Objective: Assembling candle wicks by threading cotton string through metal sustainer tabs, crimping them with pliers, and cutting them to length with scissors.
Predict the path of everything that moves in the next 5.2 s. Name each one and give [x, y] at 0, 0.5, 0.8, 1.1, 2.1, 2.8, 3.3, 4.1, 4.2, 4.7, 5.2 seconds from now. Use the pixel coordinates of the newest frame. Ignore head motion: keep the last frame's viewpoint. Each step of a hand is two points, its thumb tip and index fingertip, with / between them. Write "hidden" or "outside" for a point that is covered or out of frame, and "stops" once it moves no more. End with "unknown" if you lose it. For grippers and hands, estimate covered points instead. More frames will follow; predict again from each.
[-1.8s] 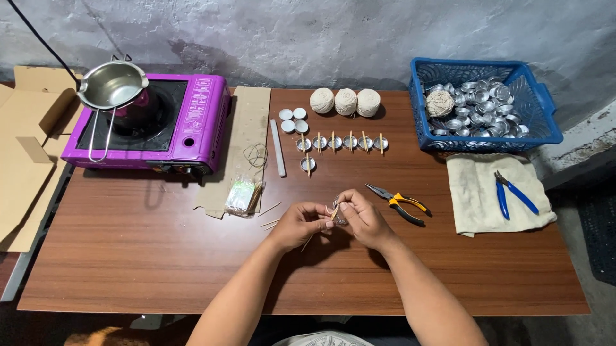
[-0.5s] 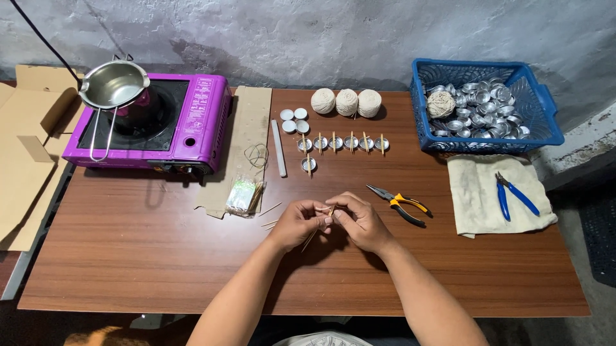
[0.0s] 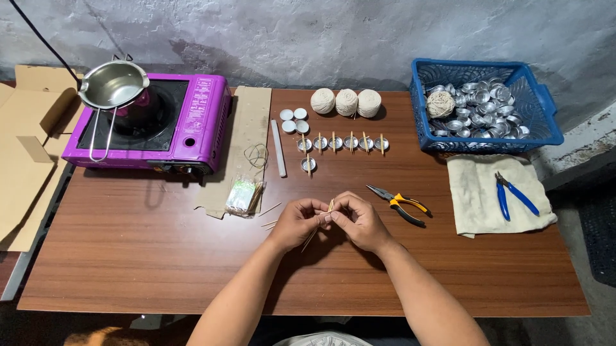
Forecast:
pair of wooden toothpicks with cotton wick: [329, 210] [328, 210] [327, 206] [326, 206] [322, 199] [322, 198] [321, 197] [330, 210] [330, 210] [332, 212] [333, 215]
left hand: [333, 219]/[331, 209] [331, 217]/[331, 209] [329, 211]/[328, 202] [328, 210]/[328, 202] [325, 205]/[323, 197] [325, 205]/[323, 197] [322, 203]/[322, 196] [329, 215]/[331, 208] [329, 216]/[331, 209] [333, 218]/[333, 211] [335, 219]/[333, 214]
right hand: [331, 211]/[332, 212] [327, 210]/[329, 206] [332, 202]/[330, 203] [330, 207]/[327, 208] [337, 199]/[331, 202] [334, 206]/[331, 206] [336, 207]/[332, 207] [334, 206]/[326, 204] [334, 207]/[326, 205] [332, 207]/[329, 212] [331, 211]/[331, 215]

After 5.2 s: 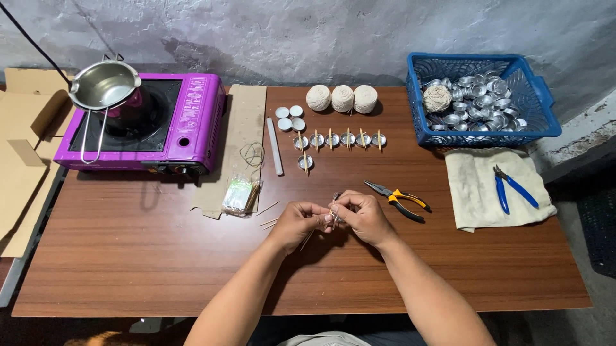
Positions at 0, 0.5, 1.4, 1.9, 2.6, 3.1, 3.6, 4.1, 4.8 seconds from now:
pair of wooden toothpicks with cotton wick: [331, 212] [335, 212] [302, 197] [310, 193] [315, 198] [325, 205] [316, 197] [321, 199] [331, 208]
coil of thin silver wire: [337, 213] [339, 211] [341, 208] [341, 206] [344, 198] [337, 203] [324, 197] [329, 201] [331, 206]
left hand: [333, 217]/[331, 212] [336, 218]/[333, 213] [303, 204]/[304, 201] [313, 201]/[314, 199] [318, 203]/[318, 202] [332, 213]/[331, 210] [321, 205]/[320, 201] [325, 206]/[323, 203] [332, 217]/[331, 211]
right hand: [329, 208]/[329, 213] [333, 204]/[335, 212] [356, 194]/[351, 188] [342, 216]/[341, 213] [356, 190]/[350, 192] [343, 192]/[336, 194] [341, 213]/[332, 212] [358, 207]/[358, 213] [341, 203]/[340, 206]

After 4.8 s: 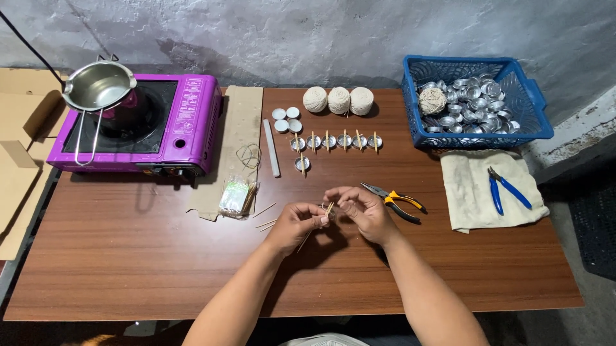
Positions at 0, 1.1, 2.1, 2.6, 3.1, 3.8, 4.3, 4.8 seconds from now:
coil of thin silver wire: [328, 208] [334, 235] [354, 239] [362, 244] [362, 244] [366, 247] [365, 248] [360, 247]
right hand: [338, 205]/[337, 207] [328, 214]/[332, 213] [329, 213]/[327, 212] [330, 210]/[324, 210] [341, 207]/[331, 205] [338, 208]/[329, 207] [334, 217]/[326, 208] [328, 216]/[325, 209]

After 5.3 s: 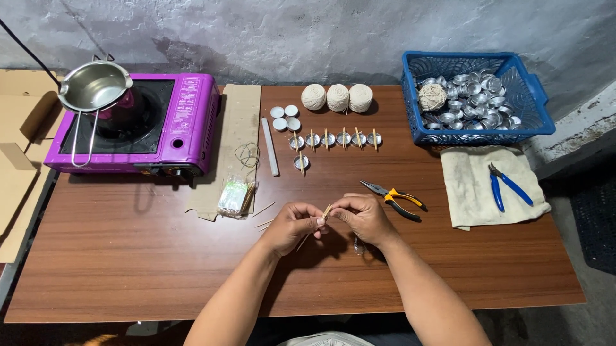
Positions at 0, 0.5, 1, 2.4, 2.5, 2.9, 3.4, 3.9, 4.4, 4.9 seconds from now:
coil of thin silver wire: [358, 246] [360, 247] [354, 244] hidden hidden [352, 245] [348, 243] [343, 241] [341, 241] hidden

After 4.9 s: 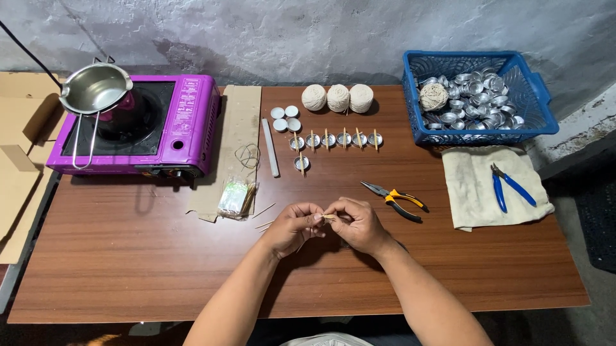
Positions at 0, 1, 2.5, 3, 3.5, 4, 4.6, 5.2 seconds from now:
left hand: [323, 215]/[324, 215] [324, 213]/[327, 216] [319, 211]/[320, 205] [318, 209]/[318, 203] [330, 222]/[334, 209] [329, 220]/[330, 217] [315, 210]/[321, 212] [321, 216]/[316, 190]
right hand: [327, 216]/[325, 215] [324, 216]/[324, 212] [325, 214]/[327, 215] [325, 215]/[324, 217] [331, 206]/[331, 205] stops

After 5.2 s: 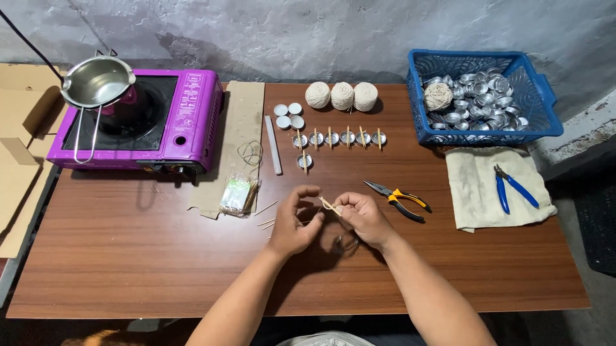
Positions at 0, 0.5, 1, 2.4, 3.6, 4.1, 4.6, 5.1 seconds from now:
coil of thin silver wire: [346, 243] [348, 243] [347, 241] hidden [344, 255] [346, 239] [352, 242] [358, 247]
left hand: [325, 216]/[321, 189] [314, 206]/[319, 187] [307, 194]/[307, 184] [332, 215]/[328, 206] [317, 210]/[325, 206] [326, 210]/[329, 206] [329, 216]/[331, 211] [328, 215]/[333, 211]
right hand: [333, 207]/[331, 209] [333, 211]/[331, 211] [336, 214]/[335, 213] [337, 203]/[337, 203] [331, 211]/[329, 213] [334, 210]/[338, 196] [337, 203]/[335, 203] [337, 209]/[336, 214]

